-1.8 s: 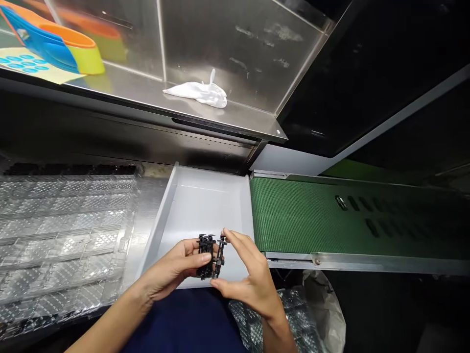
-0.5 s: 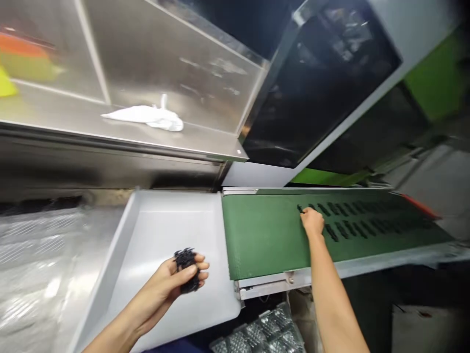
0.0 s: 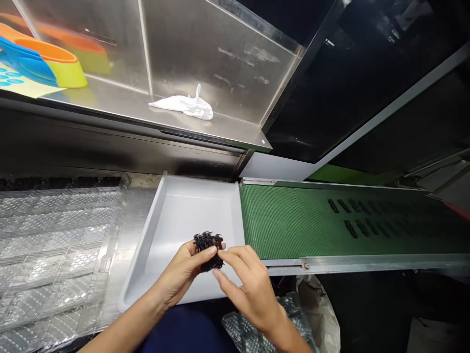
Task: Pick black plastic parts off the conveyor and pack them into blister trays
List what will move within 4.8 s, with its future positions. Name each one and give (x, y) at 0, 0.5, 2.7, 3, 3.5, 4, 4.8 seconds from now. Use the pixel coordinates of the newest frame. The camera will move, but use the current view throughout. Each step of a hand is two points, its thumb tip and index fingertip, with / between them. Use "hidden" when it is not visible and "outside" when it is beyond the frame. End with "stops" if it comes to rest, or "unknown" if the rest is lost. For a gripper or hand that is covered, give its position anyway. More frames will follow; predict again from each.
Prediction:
stack of black plastic parts: (206, 251) (204, 277) (134, 292) (148, 290) (166, 281) (180, 264) (210, 242)
black plastic part: (219, 252) (216, 300) hidden (98, 342) (145, 298) hidden hidden
left hand: (218, 247)/(222, 243) (216, 276)/(221, 268) (152, 292)/(169, 270) (162, 286)/(176, 272) (180, 278)/(192, 264) (195, 262)/(200, 252) (223, 247)/(223, 245)
right hand: (219, 272)/(215, 257) (212, 320)/(219, 248) unknown

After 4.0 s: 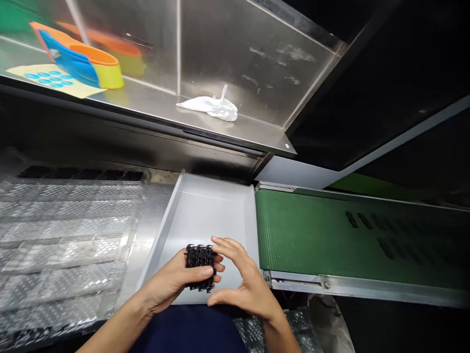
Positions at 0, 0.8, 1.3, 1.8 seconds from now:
stack of black plastic parts: (200, 268) (229, 247) (220, 246) (212, 244)
black plastic part: (351, 220) (351, 220) (351, 220) (323, 204)
left hand: (216, 269)/(219, 257) (242, 255)/(241, 252) unknown
right hand: (208, 302)/(214, 243) (228, 246)/(232, 240) (337, 211)/(338, 210) (328, 206)/(328, 201)

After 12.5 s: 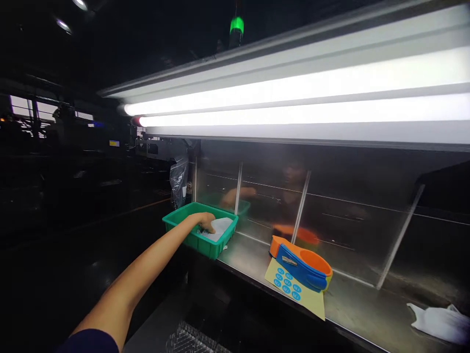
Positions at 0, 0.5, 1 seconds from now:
white printed label sheet: (217, 228) (207, 200) (249, 268)
left hand: (219, 225)/(219, 223) (207, 196)/(206, 196) (246, 265)/(244, 257)

